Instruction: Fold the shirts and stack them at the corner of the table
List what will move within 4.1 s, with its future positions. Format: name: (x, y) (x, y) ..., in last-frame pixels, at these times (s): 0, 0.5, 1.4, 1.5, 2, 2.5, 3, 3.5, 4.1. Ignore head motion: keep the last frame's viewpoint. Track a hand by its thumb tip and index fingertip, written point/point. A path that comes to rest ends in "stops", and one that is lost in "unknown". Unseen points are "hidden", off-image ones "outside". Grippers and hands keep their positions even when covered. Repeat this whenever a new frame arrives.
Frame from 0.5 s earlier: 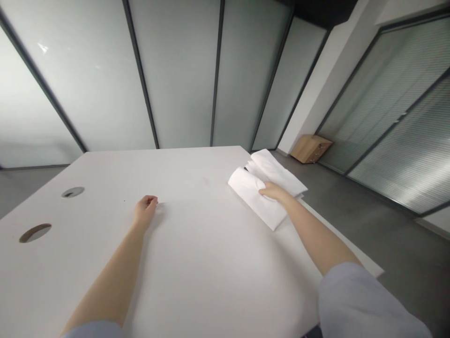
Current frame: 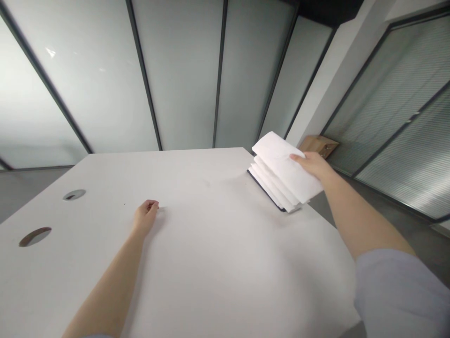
folded white shirt: (287, 166) (283, 174) stops
left hand: (158, 203)/(159, 206) (158, 203)/(159, 206) (180, 212)/(172, 200) stops
right hand: (290, 156)/(294, 162) (280, 170)/(287, 172) (214, 205)/(215, 196) stops

